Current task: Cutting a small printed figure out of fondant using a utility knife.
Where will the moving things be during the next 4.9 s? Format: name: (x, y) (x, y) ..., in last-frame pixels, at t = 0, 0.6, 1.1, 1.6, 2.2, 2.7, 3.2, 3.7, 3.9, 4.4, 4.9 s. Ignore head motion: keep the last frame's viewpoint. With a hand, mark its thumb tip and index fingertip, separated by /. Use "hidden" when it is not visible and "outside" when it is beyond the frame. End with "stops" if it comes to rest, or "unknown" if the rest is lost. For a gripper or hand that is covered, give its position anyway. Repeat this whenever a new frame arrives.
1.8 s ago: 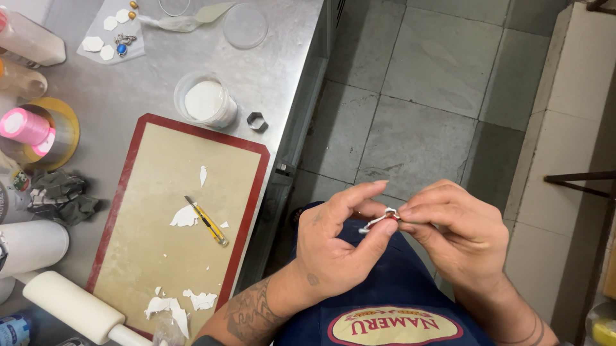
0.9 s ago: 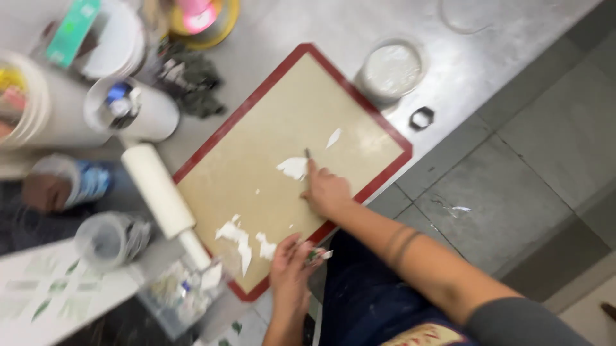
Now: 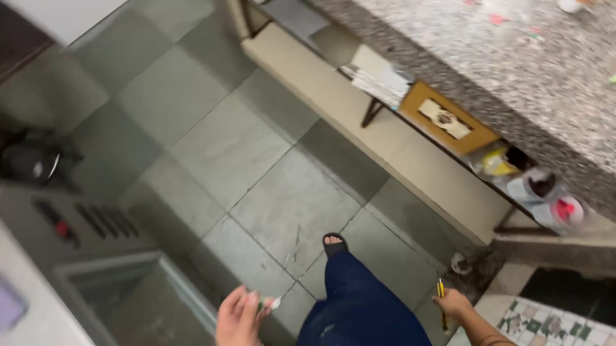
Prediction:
yellow utility knife: (442, 302) (414, 211) (309, 258) (319, 241) (390, 273) (344, 299) outside (348, 220) (327, 172) (332, 131) (367, 127)
red and green printed footballer cutout: (265, 305) (390, 42) (403, 11) (413, 1) (395, 1) stops
left hand: (251, 300)/(244, 290) (389, 25)/(384, 22) outside outside outside/(363, 2) (199, 154)/(206, 140) (244, 50)/(250, 41) (95, 125)/(91, 129) (82, 180)/(81, 174) (186, 156)/(187, 156) outside
right hand: (431, 297)/(439, 297) (416, 195)/(415, 202) (334, 230)/(327, 241) (342, 217)/(336, 226) (404, 246)/(405, 253) (352, 271)/(351, 280) (199, 339)/outside (335, 203)/(339, 209) (318, 166)/(322, 169) (333, 130)/(326, 133) (373, 106)/(378, 110)

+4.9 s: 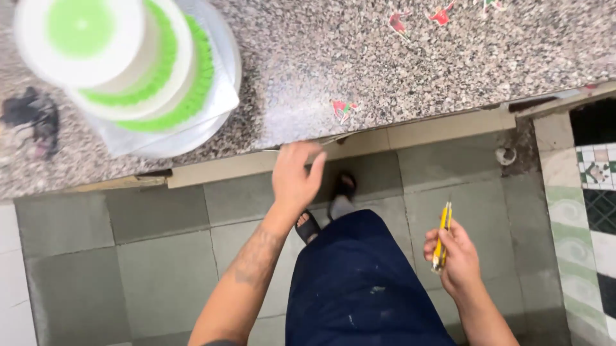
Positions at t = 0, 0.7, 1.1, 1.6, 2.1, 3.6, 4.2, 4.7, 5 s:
yellow utility knife: (443, 235) (387, 142) (376, 133) (375, 130) (375, 138) (386, 144) (370, 135) (374, 137) (394, 134)
left hand: (322, 156)/(317, 150) (354, 103)/(348, 95) (355, 95)/(341, 75) (356, 97)/(338, 73) (357, 97)/(339, 73) (362, 113)/(346, 111) (353, 98)/(335, 78) (354, 99)/(336, 78) (342, 104)/(344, 99)
right hand: (443, 230)/(439, 216) (379, 154)/(391, 129) (373, 150)/(382, 122) (375, 149)/(380, 117) (376, 157)/(382, 126) (381, 156)/(390, 132) (369, 149)/(375, 125) (372, 153)/(379, 125) (388, 147)/(400, 124)

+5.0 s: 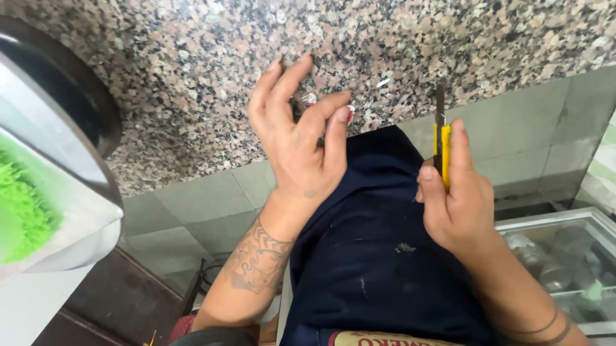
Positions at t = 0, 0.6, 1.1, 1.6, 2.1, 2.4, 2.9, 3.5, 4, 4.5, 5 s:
yellow utility knife: (442, 144) (451, 150) (472, 168) (393, 157) (383, 161) (382, 163) (378, 159) (446, 134) (546, 155) outside (472, 143)
red and green printed footballer cutout: (342, 111) (338, 119) (338, 119) (336, 116) (336, 114) (337, 113) (337, 114) (341, 133) (341, 133) (341, 133) (384, 114)
left hand: (341, 109)/(344, 97) (322, 136)/(283, 98) (339, 144)/(294, 96) (349, 120)/(303, 80) (350, 121)/(305, 78) (352, 120)/(307, 77) (353, 121)/(309, 76) (354, 143)/(313, 97) (310, 132)/(275, 102) (336, 158)/(286, 126) (410, 129)/(341, 67)
right hand: (428, 169)/(457, 122) (453, 165)/(448, 150) (459, 178)/(464, 163) (393, 178)/(400, 135) (381, 188)/(394, 143) (381, 188)/(394, 146) (376, 185)/(389, 145) (443, 149)/(430, 150) (514, 178)/(560, 142) (584, 158)/outside (458, 169)/(474, 127)

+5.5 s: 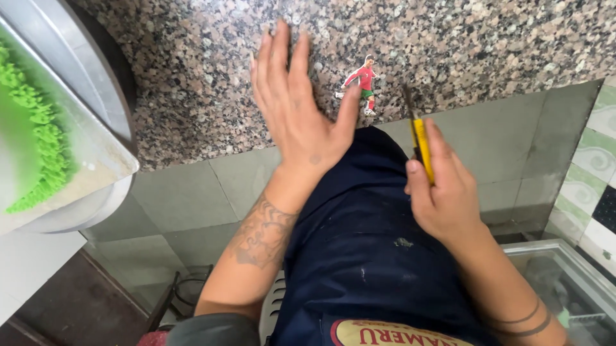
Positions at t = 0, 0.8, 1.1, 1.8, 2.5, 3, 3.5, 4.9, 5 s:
yellow utility knife: (421, 142) (391, 124) (397, 124) (417, 126) (499, 116) (500, 156) (397, 128) (385, 126) (386, 127)
red and green printed footballer cutout: (365, 84) (366, 80) (366, 78) (369, 78) (348, 68) (362, 87) (368, 77) stops
left hand: (354, 86)/(300, 33) (372, 67)/(322, 9) (375, 66)/(324, 7) (349, 90)/(349, 79) (317, 64)/(280, 20) (372, 84)/(362, 66) (376, 70)/(360, 25) (379, 73)/(362, 23) (379, 74)/(362, 24)
right hand: (414, 161)/(429, 120) (388, 158)/(405, 110) (389, 159)/(409, 111) (411, 153)/(433, 107) (486, 140)/(500, 113) (502, 178)/(512, 169) (390, 159)/(412, 112) (377, 168)/(398, 121) (377, 166)/(398, 120)

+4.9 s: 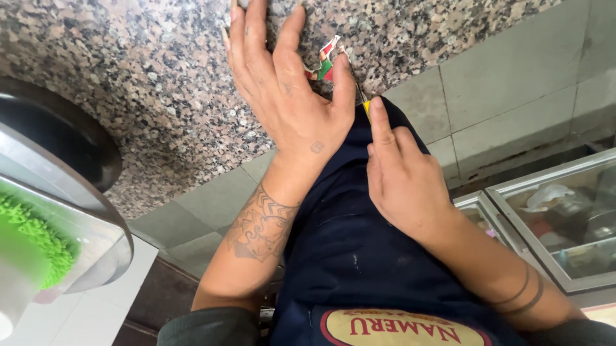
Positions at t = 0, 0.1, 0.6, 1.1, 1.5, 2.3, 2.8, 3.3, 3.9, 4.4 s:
yellow utility knife: (367, 108) (369, 107) (364, 108) (365, 116) (370, 117) (386, 107) (373, 101) (371, 106) (464, 100) (494, 77)
left hand: (339, 54)/(296, 7) (340, 55)/(297, 9) (344, 71)/(312, 16) (344, 70)/(311, 15) (340, 72)/(306, 19) (337, 72)/(301, 23) (340, 71)/(335, 59) (340, 70)/(335, 61) (312, 84)/(305, 66) (336, 83)/(310, 65)
right hand: (371, 153)/(378, 100) (371, 151)/(378, 98) (364, 155)/(374, 101) (373, 172)/(377, 112) (388, 173)/(379, 107) (397, 147)/(393, 89) (380, 142)/(381, 82) (377, 151)/(380, 94) (458, 121)/(457, 104) (474, 99)/(471, 81)

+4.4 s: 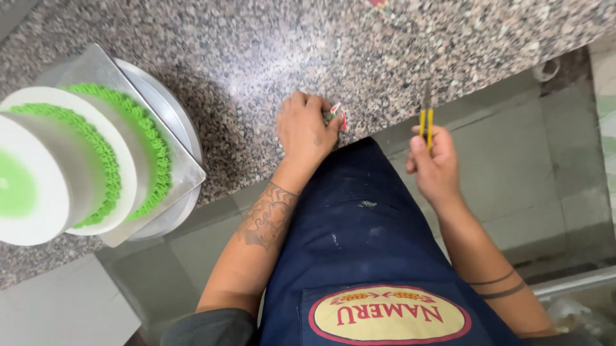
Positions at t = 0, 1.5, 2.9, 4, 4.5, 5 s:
yellow utility knife: (425, 125) (402, 101) outside (371, 32) (371, 32) hidden
red and green printed footballer cutout: (337, 117) (351, 118) outside outside outside hidden
left hand: (339, 120)/(326, 108) (342, 120)/(343, 115) (390, 74)/(382, 67) (323, 122)/(318, 108) (302, 122)/(305, 123) (429, 172)/(434, 163)
right hand: (418, 138)/(418, 131) (398, 118)/(394, 112) outside (375, 74)/(387, 41) (420, 228)/(448, 221) (422, 291)/(423, 288)

